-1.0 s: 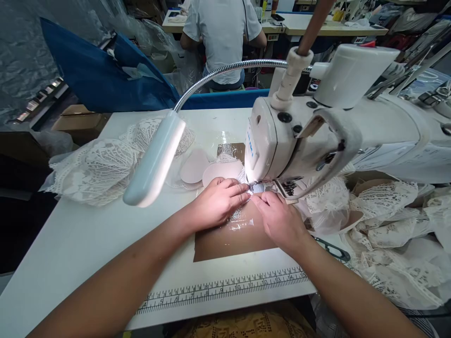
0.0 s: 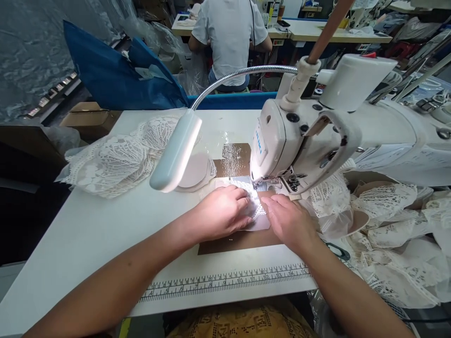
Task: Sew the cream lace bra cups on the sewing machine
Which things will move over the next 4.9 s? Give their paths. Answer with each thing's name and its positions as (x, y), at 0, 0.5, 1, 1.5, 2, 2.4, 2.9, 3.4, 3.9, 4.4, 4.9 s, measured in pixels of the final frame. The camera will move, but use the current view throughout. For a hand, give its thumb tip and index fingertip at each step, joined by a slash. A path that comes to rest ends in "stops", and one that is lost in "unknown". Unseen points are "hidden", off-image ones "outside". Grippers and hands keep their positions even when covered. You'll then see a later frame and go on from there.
cream lace bra cup with pink pad: (243, 202) (236, 199) (231, 191) (226, 183) (223, 178) (214, 176) (249, 252) (239, 261) (238, 270) (240, 272) (244, 258)
dark thread snips: (334, 250) (334, 250) (334, 250) (334, 250) (334, 250) (309, 241) (304, 250) (285, 242) (264, 236) (257, 230) (266, 226)
left hand: (253, 221)/(251, 207) (247, 215)/(254, 207) (243, 206)/(254, 199) (241, 198)/(251, 193) (239, 192)/(247, 182) (236, 187)/(238, 178) (243, 252)/(255, 225) (247, 234)/(245, 228) (249, 243)/(248, 243) (251, 242)/(255, 238) (230, 232)/(237, 220)
right hand: (272, 206)/(261, 198) (273, 219)/(262, 218) (269, 214)/(257, 204) (268, 207)/(256, 195) (267, 214)/(251, 201) (310, 262)/(301, 257) (318, 259)/(302, 244) (287, 250)/(270, 231) (254, 241)/(248, 227) (249, 236)/(245, 217) (256, 229)/(251, 222)

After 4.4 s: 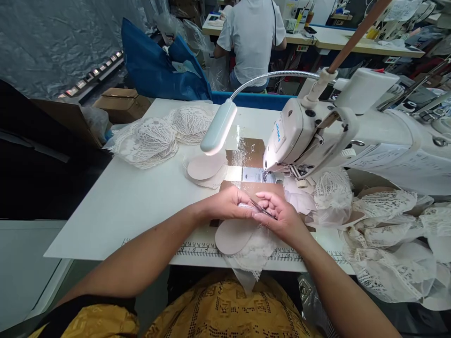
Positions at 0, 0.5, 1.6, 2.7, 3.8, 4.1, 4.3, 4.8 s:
cream lace bra cup with pink pad: (245, 240) (249, 231) (249, 227) (252, 229) (249, 226) (250, 226) (251, 226) (252, 230)
left hand: (258, 217)/(261, 217) (241, 207)/(246, 201) (246, 202)/(245, 206) (249, 203)/(246, 209) (253, 200)/(257, 203) (253, 200)/(259, 202) (254, 199)/(258, 204) (258, 205)/(254, 212)
right hand: (256, 214)/(254, 200) (262, 209)/(257, 205) (263, 212)/(261, 195) (263, 207)/(262, 190) (264, 207)/(262, 194) (264, 207)/(263, 193) (264, 207)/(262, 193) (261, 208)/(260, 205)

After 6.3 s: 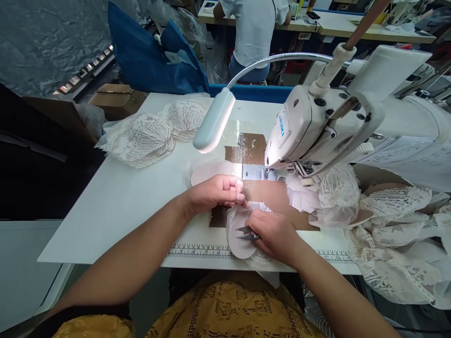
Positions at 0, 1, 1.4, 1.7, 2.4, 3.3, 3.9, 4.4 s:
cream lace bra cup with pink pad: (245, 233) (247, 229) (245, 227) (243, 224) (243, 222) (247, 211) (243, 201) (246, 196)
dark thread snips: (249, 234) (268, 199) (256, 201) (251, 199) (264, 197) hidden hidden (288, 182)
left hand: (249, 200)/(237, 197) (242, 188)/(245, 185) (239, 181)/(240, 175) (238, 179)/(240, 175) (235, 176)/(236, 174) (262, 192)/(260, 194) (257, 188)/(264, 179) (256, 186)/(264, 183)
right hand: (253, 232)/(250, 233) (259, 201)/(253, 192) (248, 204)/(239, 197) (242, 203)/(236, 197) (256, 198)/(252, 189) (270, 197)/(266, 199) (267, 193)/(265, 187) (280, 192)/(269, 184)

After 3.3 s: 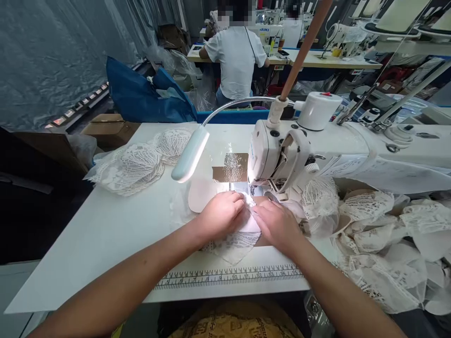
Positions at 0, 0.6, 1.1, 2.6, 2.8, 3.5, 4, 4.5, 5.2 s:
cream lace bra cup with pink pad: (236, 230) (231, 220) (233, 215) (230, 215) (230, 215) (233, 214) (233, 212) (234, 205) (235, 203)
left hand: (248, 210)/(247, 212) (244, 206)/(251, 196) (243, 204)/(250, 200) (244, 208)/(248, 205) (242, 208)/(250, 205) (245, 208)/(251, 199) (242, 205)/(252, 201) (241, 201)/(250, 195) (238, 200)/(249, 195)
right hand: (257, 214)/(254, 215) (255, 210)/(253, 204) (266, 207)/(255, 201) (257, 218)/(248, 218) (260, 212)/(250, 205) (263, 209)/(252, 201) (263, 211)/(251, 204) (263, 208)/(252, 198) (263, 209)/(252, 199)

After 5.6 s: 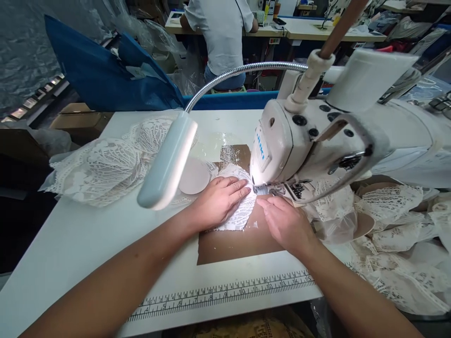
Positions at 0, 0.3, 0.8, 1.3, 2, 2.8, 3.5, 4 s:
cream lace bra cup with pink pad: (234, 199) (232, 199) (240, 248) (238, 248) (231, 270) (237, 282) (235, 284) (236, 290)
dark thread snips: (276, 192) (275, 202) (277, 214) (261, 234) (264, 251) (250, 262) (248, 257) (271, 245)
left hand: (242, 201)/(251, 190) (239, 200)/(245, 186) (234, 236)/(239, 218) (231, 220)/(240, 201) (216, 230)/(233, 199) (232, 249)/(229, 245) (243, 237)/(232, 247) (228, 229)/(226, 230)
right hand: (271, 209)/(258, 200) (280, 210)/(276, 199) (285, 210)/(280, 211) (256, 220)/(247, 205) (260, 233)/(277, 245) (245, 236)/(245, 238) (245, 238)/(238, 230) (253, 227)/(251, 210)

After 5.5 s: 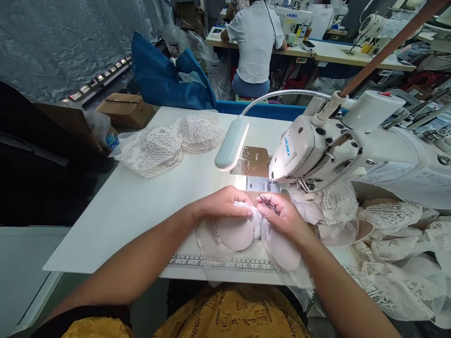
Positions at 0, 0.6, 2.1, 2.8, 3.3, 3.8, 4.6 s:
dark thread snips: (269, 205) (263, 211) (265, 202) (261, 209) (264, 206) (266, 209) (258, 212)
left hand: (254, 214)/(255, 215) (256, 214)/(250, 219) (235, 207)/(235, 207) (241, 209)/(241, 209) (251, 212)/(252, 207) (254, 207)/(254, 209) (257, 221)/(236, 216)
right hand: (261, 207)/(255, 201) (257, 215)/(253, 211) (258, 206)/(254, 209) (252, 210)/(252, 209) (255, 209)/(252, 210) (260, 211)/(255, 204) (254, 215)/(253, 214)

